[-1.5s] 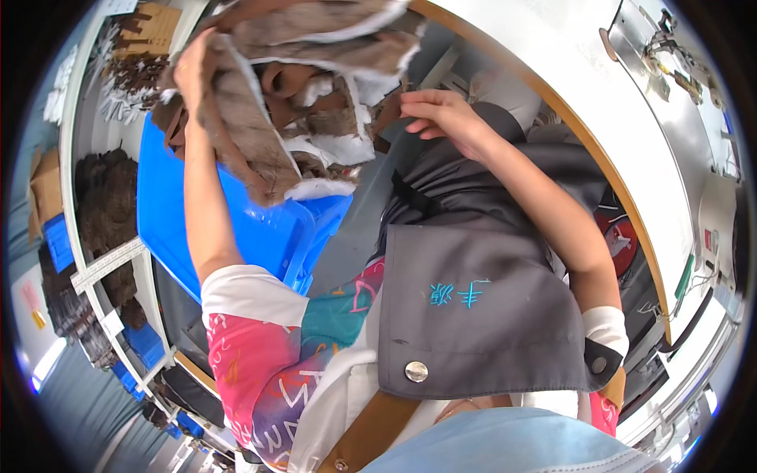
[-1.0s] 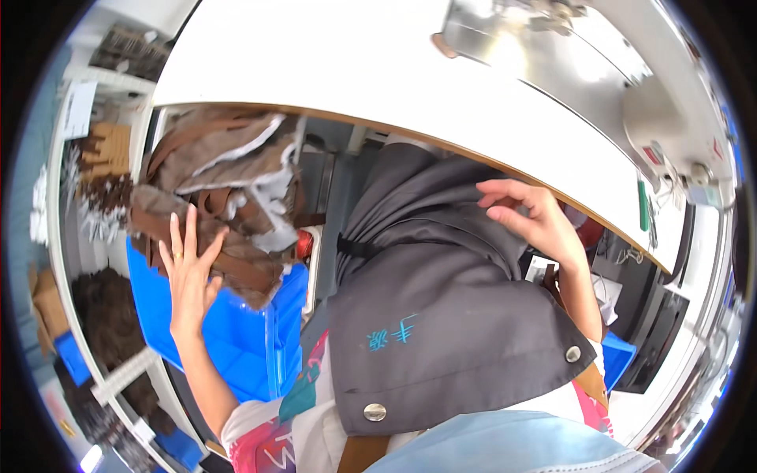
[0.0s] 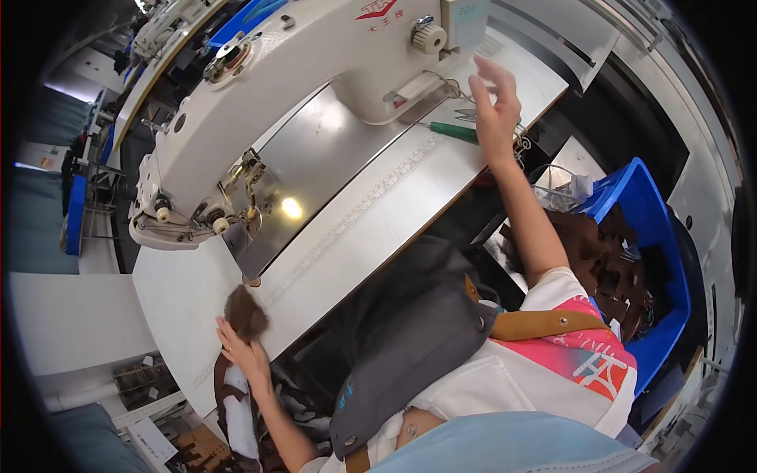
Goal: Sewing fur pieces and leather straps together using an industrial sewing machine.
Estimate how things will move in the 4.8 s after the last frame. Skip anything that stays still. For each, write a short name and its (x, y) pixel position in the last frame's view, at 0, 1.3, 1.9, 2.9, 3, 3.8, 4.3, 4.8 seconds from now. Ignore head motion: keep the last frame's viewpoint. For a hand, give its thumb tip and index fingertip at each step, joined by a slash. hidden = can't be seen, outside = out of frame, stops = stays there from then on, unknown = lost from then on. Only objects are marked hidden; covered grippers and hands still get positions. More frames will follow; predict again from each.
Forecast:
brown fur strip with white backing and strap: (240, 372) (246, 360) (245, 362) (245, 362) (245, 363) (241, 366) (289, 345) (360, 268)
left hand: (250, 334)/(223, 318) (259, 317)/(234, 302) (257, 321)/(234, 305) (253, 321)/(233, 309) (253, 322)/(233, 309) (237, 323)/(222, 310) (342, 303)/(305, 279) (318, 302)/(304, 245)
right hand: (473, 79)/(477, 59) (463, 57)/(465, 27) (466, 55)/(470, 26) (476, 49)/(487, 20) (476, 48)/(485, 19) (495, 57)/(499, 35) (324, 278)/(314, 262) (336, 261)/(313, 204)

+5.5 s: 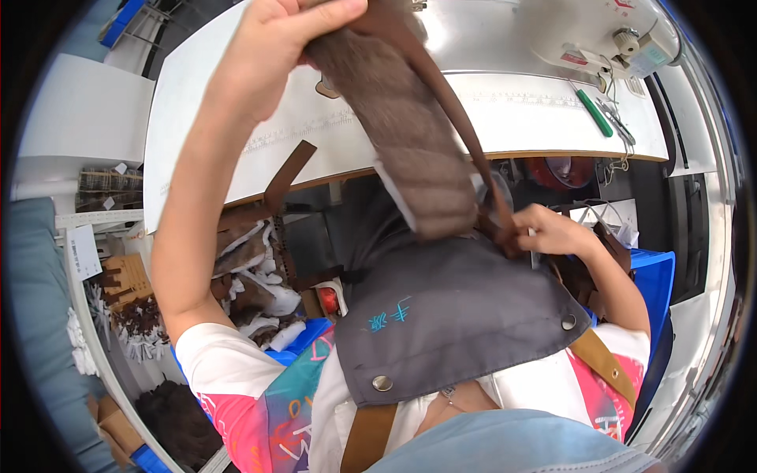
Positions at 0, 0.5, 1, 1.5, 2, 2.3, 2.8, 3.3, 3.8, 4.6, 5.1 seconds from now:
brown fur strip with white backing and strap: (408, 136) (377, 151) (357, 153) (418, 147) (392, 146) (387, 159) (403, 166) (399, 167) (398, 175) (308, 193) (343, 136)
left hand: (368, 4)/(376, 6) (350, 110)/(356, 102) (324, 101)/(333, 105) (391, 113)/(399, 120) (370, 111)/(381, 132) (378, 140)/(391, 132) (357, 149)/(382, 133) (373, 155)/(373, 140) (374, 161)/(368, 151) (274, 106)/(279, 85) (355, 61)/(363, 50)
right hand: (517, 228)/(510, 220) (380, 152)/(384, 136) (429, 178)/(434, 154) (467, 168)/(466, 124) (400, 184)/(378, 161) (402, 171)/(394, 146) (395, 158)/(410, 146) (395, 155)/(398, 140) (395, 168)/(403, 156) (306, 140)/(294, 125) (375, 84)/(366, 77)

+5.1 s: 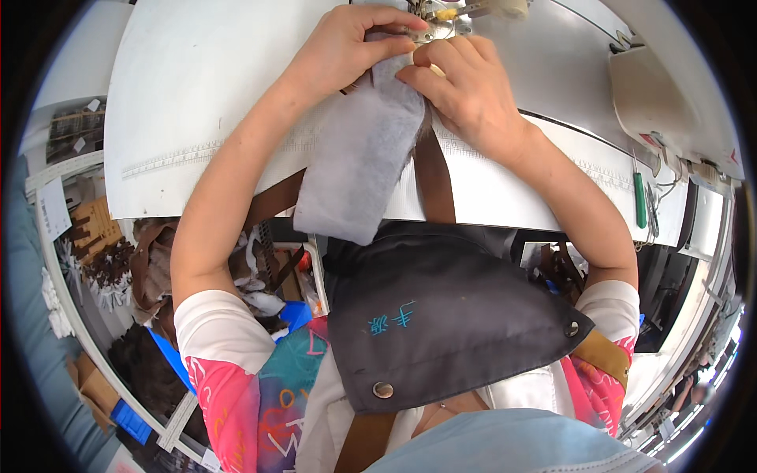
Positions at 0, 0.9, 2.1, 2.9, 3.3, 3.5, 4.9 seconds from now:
brown fur strip with white backing and strap: (364, 148) (374, 138) (382, 130) (395, 150) (379, 229) (379, 237) (389, 225)
left hand: (403, 40)/(418, 26) (375, 56)/(399, 47) (386, 30)/(406, 22) (392, 199)/(383, 152) (373, 232)/(379, 214) (375, 247)/(381, 233) (382, 108)/(379, 75)
right hand: (425, 87)/(417, 77) (434, 74)/(429, 64) (438, 51)/(435, 47) (354, 276)/(369, 240) (461, 187)/(483, 173) (453, 240)/(454, 226) (384, 246)/(370, 251)

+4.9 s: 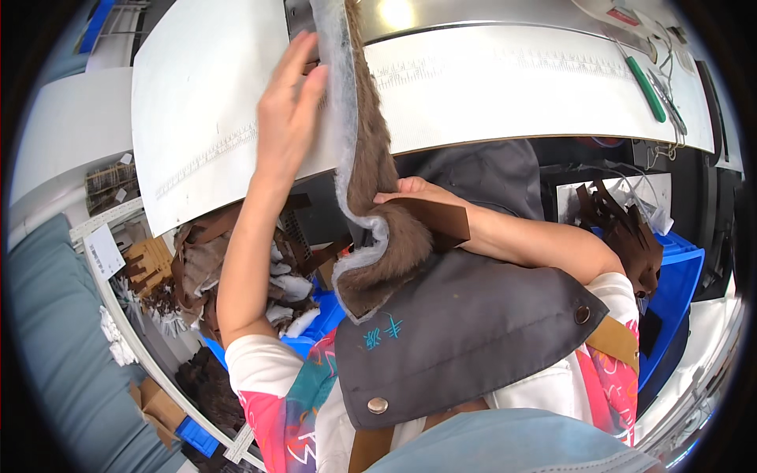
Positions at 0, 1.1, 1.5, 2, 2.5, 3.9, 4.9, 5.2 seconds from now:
brown fur strip with white backing and strap: (367, 171) (375, 142) (375, 134) (379, 132) (379, 131) (373, 123) (361, 101) (356, 100)
green-handled awl: (645, 86) (518, 86) (436, 62) (373, 40) (406, 44) (384, 47) (400, 69) (382, 75)
left hand: (323, 70)/(318, 48) (370, 72)/(357, 39) (369, 80)/(361, 48) (368, 83)/(350, 37) (361, 82)/(352, 39) (357, 47)/(352, 28) (351, 39)/(348, 20) (353, 54)/(349, 34)
right hand: (371, 195)/(361, 204) (517, 69)/(527, 57) (446, 85)/(446, 47) (380, 69)/(390, 40) (418, 69)/(418, 39) (398, 78)/(397, 38) (417, 93)/(406, 56) (395, 104)/(388, 65)

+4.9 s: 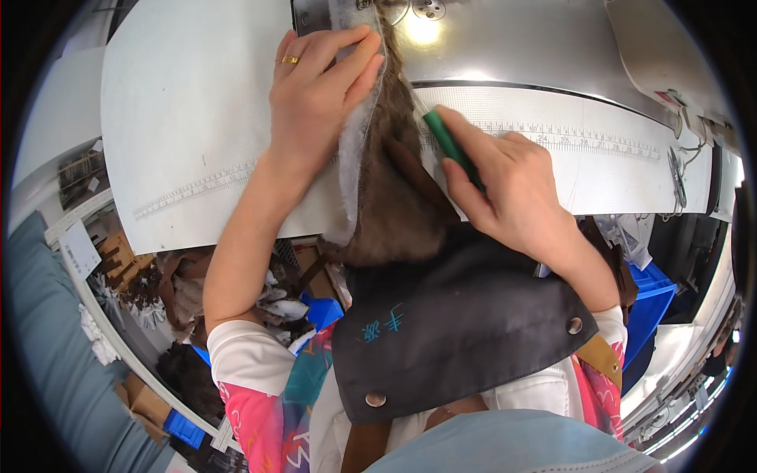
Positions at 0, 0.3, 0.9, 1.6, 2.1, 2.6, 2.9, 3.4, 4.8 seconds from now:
green-handled awl: (442, 135) (419, 137) (412, 109) (412, 112) (460, 134) (450, 213) (448, 118) (416, 102) (418, 108)
left hand: (375, 63)/(375, 38) (381, 93)/(377, 63) (380, 97)/(378, 67) (381, 79)/(382, 47) (367, 56)/(372, 28) (399, 123)/(393, 76) (396, 121)/(388, 74) (385, 122)/(384, 81) (379, 81)/(384, 43)
right hand: (452, 159)/(447, 111) (426, 168)/(425, 118) (414, 126)/(423, 85) (425, 140)/(417, 94) (478, 155)/(458, 121) (479, 229)/(460, 193) (454, 146)/(460, 104) (424, 123)/(426, 77) (434, 131)/(421, 82)

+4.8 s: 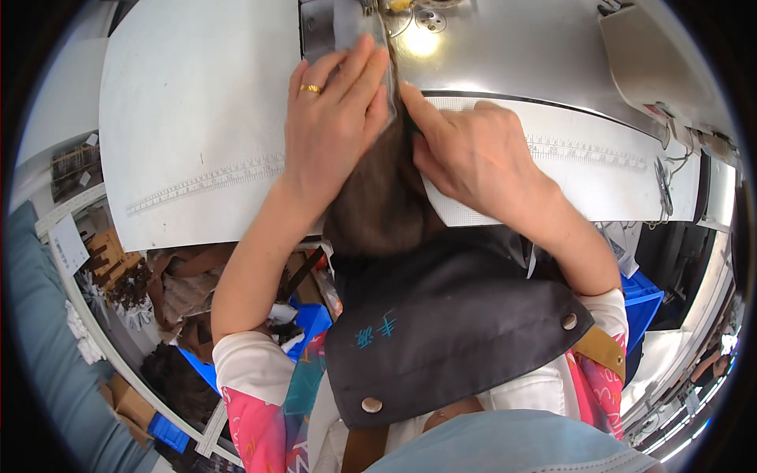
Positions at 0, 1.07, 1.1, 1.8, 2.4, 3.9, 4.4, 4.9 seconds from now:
brown fur strip with white backing and strap: (378, 142) (384, 142) (383, 140) (368, 106) (371, 113) (369, 120) (377, 109) (380, 106)
green-handled awl: (410, 116) (418, 136) (420, 145) (410, 115) (432, 218) (438, 172) (428, 202) (435, 128)
left hand: (375, 89)/(381, 53) (384, 118)/(386, 83) (383, 119)/(385, 85) (370, 53)/(379, 27) (379, 116)/(381, 90) (368, 156)/(345, 109) (387, 170)/(367, 123) (387, 95)/(389, 65)
right hand: (425, 138)/(415, 91) (442, 156)/(434, 109) (440, 170)/(430, 123) (428, 138)/(408, 88) (454, 238)/(433, 190) (454, 196)/(445, 157) (449, 218)/(432, 178) (431, 150)/(442, 102)

